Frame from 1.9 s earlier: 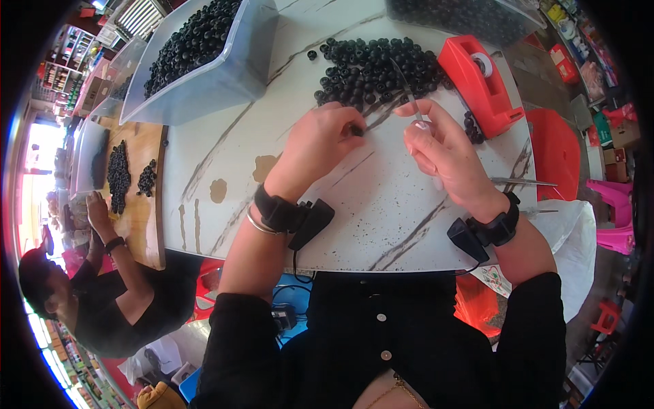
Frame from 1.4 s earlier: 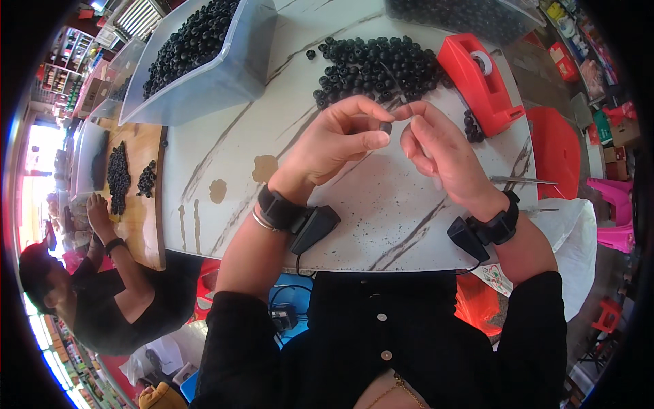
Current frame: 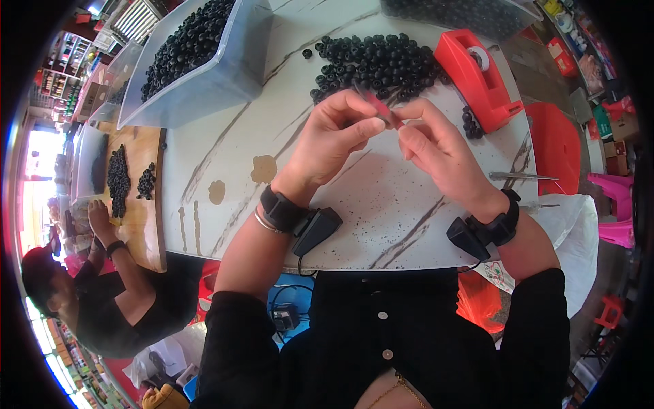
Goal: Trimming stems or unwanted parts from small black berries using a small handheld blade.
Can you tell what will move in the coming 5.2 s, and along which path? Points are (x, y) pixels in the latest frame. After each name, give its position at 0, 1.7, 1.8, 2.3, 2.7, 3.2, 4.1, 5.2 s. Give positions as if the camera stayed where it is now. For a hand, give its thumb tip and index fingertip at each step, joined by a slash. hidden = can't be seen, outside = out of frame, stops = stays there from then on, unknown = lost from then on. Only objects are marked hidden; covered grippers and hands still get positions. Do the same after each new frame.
small knife with pale handle: (395, 123) (409, 118) (409, 118) (413, 114) (398, 118) (395, 122) (404, 119) (412, 113)
small black berry: (388, 122) (395, 140) (397, 140) hidden hidden hidden hidden hidden
small black berry: hidden hidden hidden (390, 124) (379, 109) (386, 109) (388, 121) hidden
left hand: (379, 123)/(373, 119) (388, 137)/(384, 135) (390, 137)/(388, 135) (387, 134)/(390, 121) (376, 116)/(371, 104) (377, 119)/(370, 108) (381, 126)/(378, 116) (322, 115)/(310, 103)
right hand: (406, 131)/(392, 119) (404, 129)/(396, 121) (404, 129)/(397, 121) (420, 109)/(398, 114) (411, 122)/(391, 109) (404, 135)/(392, 108) (413, 118)/(393, 111) (406, 126)/(392, 116)

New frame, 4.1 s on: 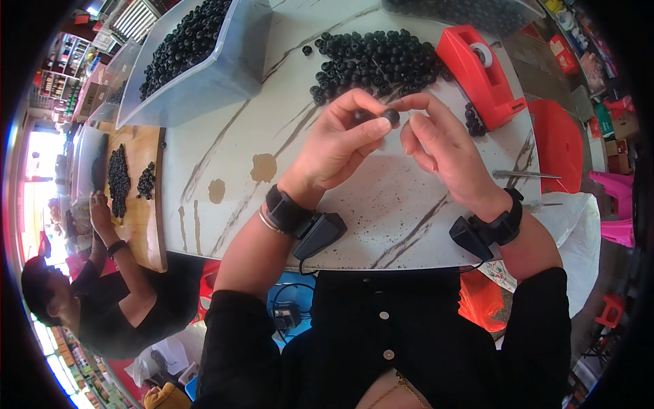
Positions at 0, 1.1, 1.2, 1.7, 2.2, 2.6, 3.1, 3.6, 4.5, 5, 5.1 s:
small black berry: (319, 100) (321, 101) (325, 104) (364, 111) (381, 116) (384, 110) (385, 110) (383, 113) hidden hidden hidden
small black berry: (361, 116) (361, 116) (361, 116) (361, 116) hidden hidden hidden hidden (369, 118) (373, 114) (376, 113)
left hand: (383, 123)/(380, 113) (323, 112)/(311, 100) (327, 115)/(316, 102) (364, 113)/(364, 111) (374, 112)/(384, 109) (377, 113)/(379, 103) (375, 115)/(371, 112) (375, 117)/(372, 112) (361, 104)/(370, 108) (370, 124)/(367, 111) (377, 124)/(371, 112)
right hand: (416, 115)/(396, 108) (409, 123)/(395, 113) (408, 123)/(394, 114) (407, 123)/(394, 114) (418, 112)/(396, 113) (414, 116)/(393, 113) (404, 133)/(395, 118) (411, 123)/(392, 113) stops

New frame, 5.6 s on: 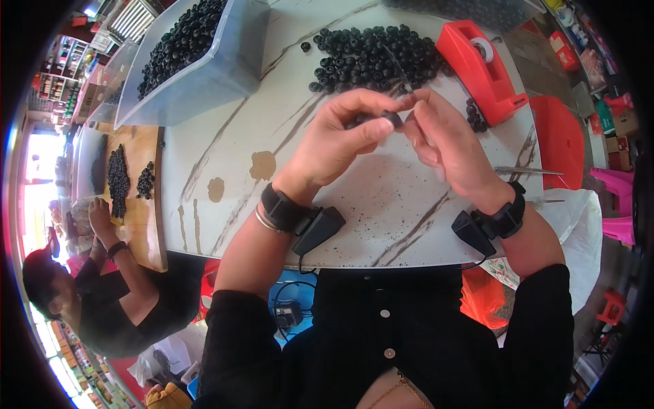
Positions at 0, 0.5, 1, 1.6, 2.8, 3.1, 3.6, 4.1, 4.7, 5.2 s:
small knife with pale handle: (415, 102) (400, 114) (398, 120) (405, 113) (419, 105) (419, 104) (403, 111) (396, 119) (397, 119) (407, 110)
small black berry: (392, 120) (389, 105) (389, 108) (397, 125) hidden hidden hidden hidden hidden hidden
small black berry: (377, 132) (377, 132) (377, 132) hidden (375, 130) (373, 105) (381, 105) (385, 106) (386, 116) (398, 136)
left hand: (389, 121)/(392, 110) (378, 110)/(373, 104) (379, 113)/(373, 109) (391, 132)/(385, 122) (377, 137)/(374, 123) (363, 102)/(374, 92) (375, 112)/(375, 98) (378, 116)/(366, 111) (378, 119)/(370, 113) (396, 140)/(389, 130)
right hand: (418, 106)/(400, 108) (410, 120)/(392, 103) (404, 131)/(398, 116) (409, 121)/(396, 115) (413, 113)/(398, 111) (413, 114)/(398, 111) (417, 114)/(394, 107) (404, 131)/(395, 108) (406, 130)/(396, 115) (408, 122)/(397, 115)

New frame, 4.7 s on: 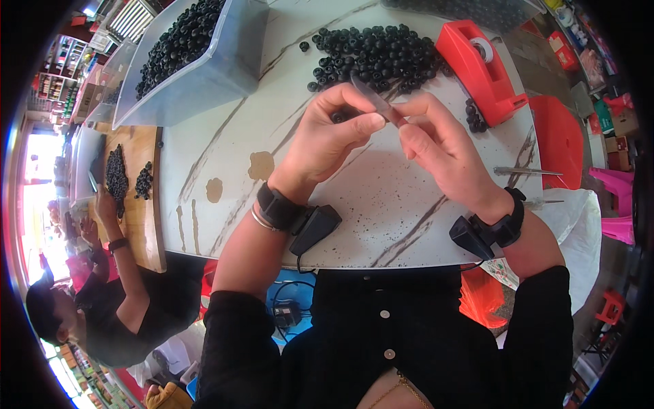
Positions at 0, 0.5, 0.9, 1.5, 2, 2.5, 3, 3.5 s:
small knife with pale handle: (396, 120) (407, 111) (420, 106) (418, 106) (417, 105) (407, 111) (395, 121) (394, 125)
small black berry: (386, 117) (397, 136) hidden hidden hidden hidden hidden hidden
small black berry: hidden hidden (344, 100) (342, 104) (386, 115) stops
left hand: (378, 120)/(370, 114) (396, 141)/(388, 131) (320, 76)/(331, 63) (344, 109)/(344, 94) (383, 123)/(392, 110) (377, 115)/(381, 99) (377, 121)/(369, 105) (377, 121)/(367, 115)
right hand: (406, 131)/(396, 116) (408, 123)/(397, 115) (413, 115)/(399, 108) unknown

